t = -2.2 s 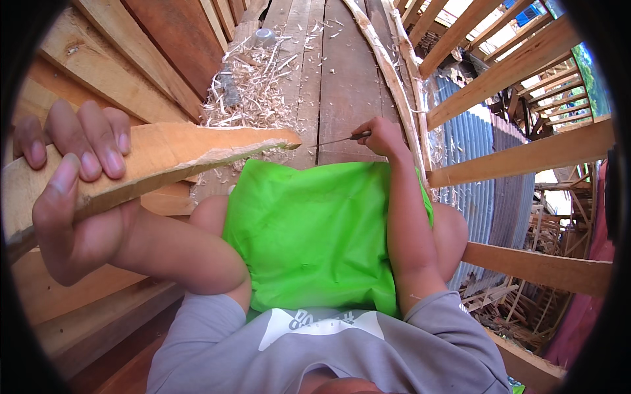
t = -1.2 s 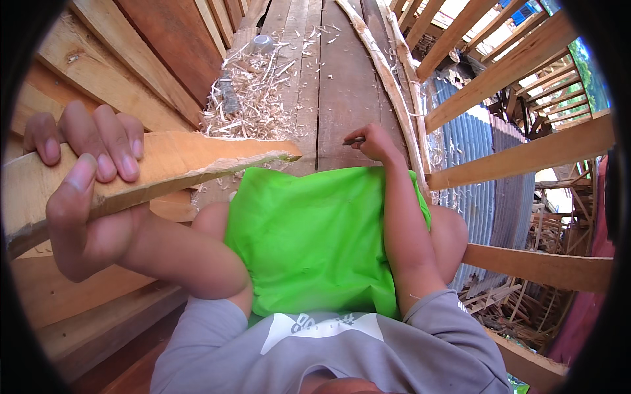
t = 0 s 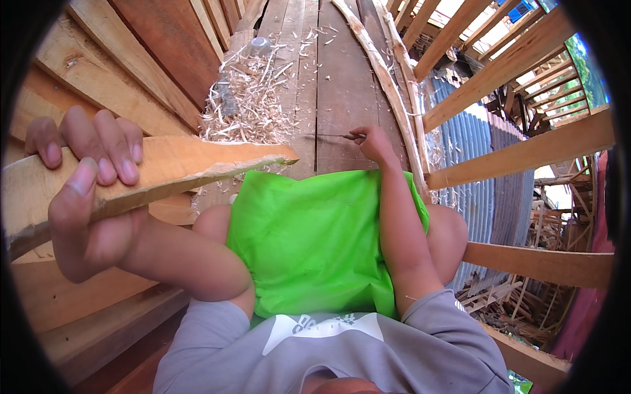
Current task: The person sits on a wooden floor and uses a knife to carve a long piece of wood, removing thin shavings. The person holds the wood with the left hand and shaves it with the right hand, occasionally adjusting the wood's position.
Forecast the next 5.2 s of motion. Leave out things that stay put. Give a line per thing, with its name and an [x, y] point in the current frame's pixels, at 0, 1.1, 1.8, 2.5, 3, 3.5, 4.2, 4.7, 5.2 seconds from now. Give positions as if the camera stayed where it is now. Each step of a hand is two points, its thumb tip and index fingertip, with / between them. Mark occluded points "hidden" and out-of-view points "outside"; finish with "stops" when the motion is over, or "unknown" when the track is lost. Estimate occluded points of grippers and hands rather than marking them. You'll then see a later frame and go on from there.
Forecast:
long carved piece of wood: [172, 164] [176, 162] [178, 165] [182, 165] [187, 164] [191, 150] [183, 151] [180, 151] [172, 158]
knife with dark handle: [341, 136] [334, 112] [337, 129] [317, 136] [312, 132] [312, 123] [308, 128] [318, 145] [301, 155]
left hand: [76, 187]/[58, 146] [84, 172]/[66, 133] [89, 178]/[68, 139] [93, 174]/[70, 134] [103, 168]/[77, 129] [112, 141]/[88, 113] [98, 140]/[80, 117] [96, 138]/[79, 115] [93, 144]/[75, 121]
right hand: [359, 147]/[351, 137] [350, 130]/[349, 122] [324, 153]/[328, 149] [314, 151]/[317, 143] [311, 157]/[312, 146] [306, 147]/[310, 142] [309, 152]/[312, 146] [314, 165]/[319, 157] [308, 177]/[310, 166]

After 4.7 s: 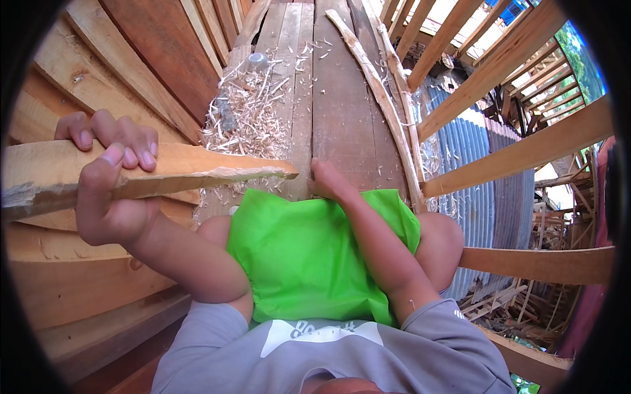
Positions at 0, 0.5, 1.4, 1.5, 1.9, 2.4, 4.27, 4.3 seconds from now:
long carved piece of wood: [177, 168] [170, 174] [143, 109] [142, 110] [162, 114] [223, 111] [238, 97] [238, 97]
knife with dark handle: [313, 158] [296, 168] [396, 139] [387, 137] [367, 132] [320, 124] [309, 125] [312, 129]
left hand: [106, 157]/[89, 136] [103, 161]/[86, 141] [176, 89]/[158, 89] [176, 88]/[158, 89] [198, 95]/[172, 88] [210, 66]/[186, 72] [226, 84]/[221, 64] [227, 84]/[221, 65]
right hand: [309, 177]/[314, 169] [303, 190]/[305, 179] [394, 145]/[396, 138] [387, 144]/[389, 137] [369, 140]/[367, 149] [330, 140]/[333, 140] [322, 137]/[316, 156] [323, 138]/[318, 157]

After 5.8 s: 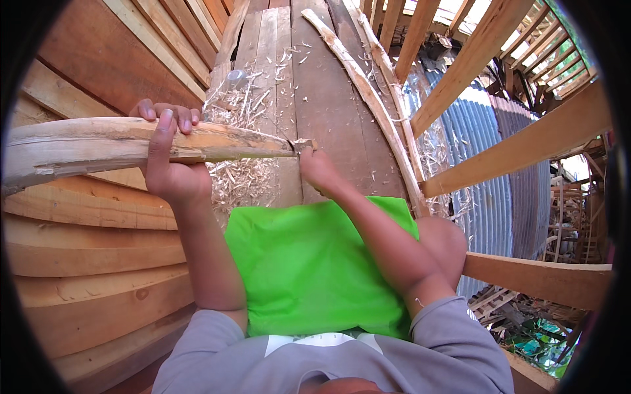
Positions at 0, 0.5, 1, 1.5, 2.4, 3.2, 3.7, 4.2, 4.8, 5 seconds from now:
long carved piece of wood: [179, 144] [184, 148] [185, 149] [186, 148] [191, 150] stops
knife with dark handle: [293, 146] [275, 144] [273, 139] [304, 147] [273, 138] [318, 127] [315, 128] [361, 131] [309, 146] [310, 141]
left hand: [170, 127]/[151, 116] [173, 139]/[153, 117] [174, 144]/[155, 119] stops
right hand: [306, 151]/[303, 170] [301, 143]/[304, 163] [299, 145]/[299, 163] [312, 140]/[314, 158] [302, 143]/[304, 163] [325, 136]/[325, 151] [313, 141]/[321, 158] [352, 133]/[344, 148] [307, 139]/[314, 155] [319, 145]/[315, 170]

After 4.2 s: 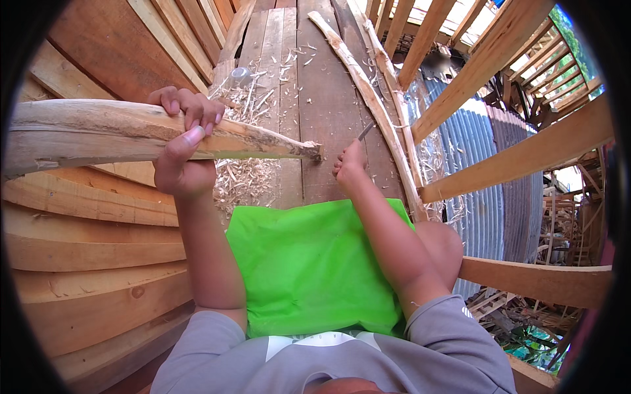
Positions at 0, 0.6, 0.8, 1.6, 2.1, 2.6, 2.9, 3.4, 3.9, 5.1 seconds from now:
long carved piece of wood: [209, 142] [207, 143] [208, 142] [209, 142] [208, 146] [213, 139] [209, 141] [188, 136] [191, 130] [193, 134]
knife with dark handle: [363, 135] [312, 147] [312, 142] [283, 144] [293, 132] [310, 148] [281, 142] [312, 142] [300, 140] [280, 141]
left hand: [194, 136]/[174, 107] [194, 135]/[176, 105] [195, 131]/[175, 104] [194, 129]/[170, 104] [193, 138]/[172, 108] [197, 135]/[175, 105] [195, 135]/[172, 106] [157, 149]/[169, 88] [172, 95]/[174, 99] [157, 99]/[172, 111]
right hand: [354, 137]/[345, 151] [311, 140]/[316, 156] [321, 147]/[316, 172] [300, 140]/[300, 165] [310, 149]/[304, 171] [318, 144]/[318, 162] [307, 146]/[309, 163] [315, 157]/[327, 166] [312, 149]/[312, 174] [302, 145]/[301, 162]

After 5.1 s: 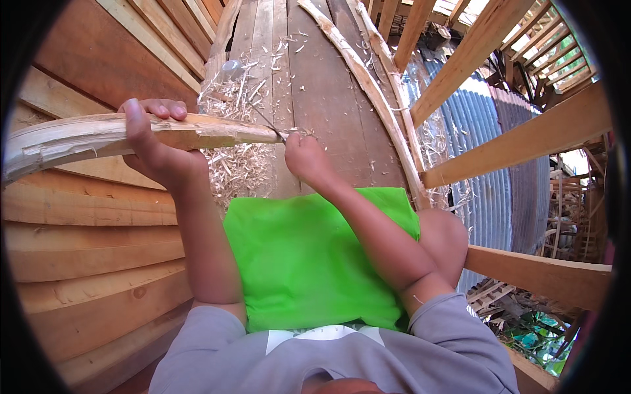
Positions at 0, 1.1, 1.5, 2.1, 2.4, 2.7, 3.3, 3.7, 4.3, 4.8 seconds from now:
long carved piece of wood: [173, 132] [177, 123] [174, 126] [172, 128] [171, 123] [139, 123] [133, 127] [137, 125] [136, 125] [143, 113]
knife with dark handle: [275, 130] [297, 133] [306, 137] [282, 132] [304, 134] [309, 135] [301, 140] [301, 137] [288, 131] [310, 133]
left hand: [133, 102]/[151, 112] [136, 94]/[157, 108] [137, 94]/[158, 106] [138, 94]/[156, 108] [143, 92]/[161, 104] [156, 92]/[159, 97] [153, 98]/[156, 102] [145, 94]/[159, 104] [146, 90]/[159, 98] [143, 87]/[160, 97]
right hand: [297, 133]/[298, 150] [309, 134]/[308, 151] [316, 138]/[314, 160] [304, 131]/[305, 154] [315, 137]/[315, 157] [317, 135]/[316, 154] [311, 138]/[310, 155] [308, 137]/[306, 156] [303, 134]/[301, 154] [313, 131]/[312, 151]

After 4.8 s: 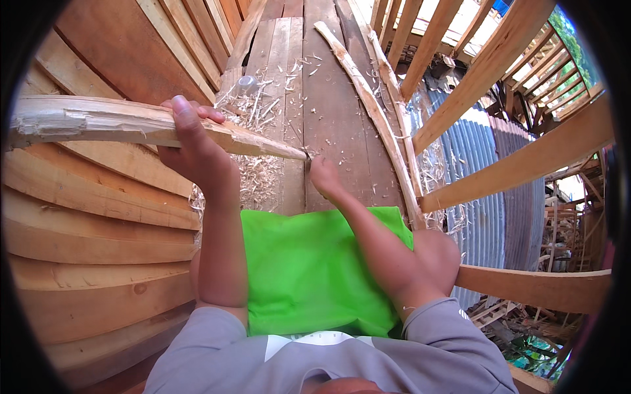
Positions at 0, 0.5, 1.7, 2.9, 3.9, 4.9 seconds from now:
long carved piece of wood: [170, 126] [201, 137] stops
knife with dark handle: [308, 157] [314, 158] [293, 151] [301, 159] [293, 153] [309, 157]

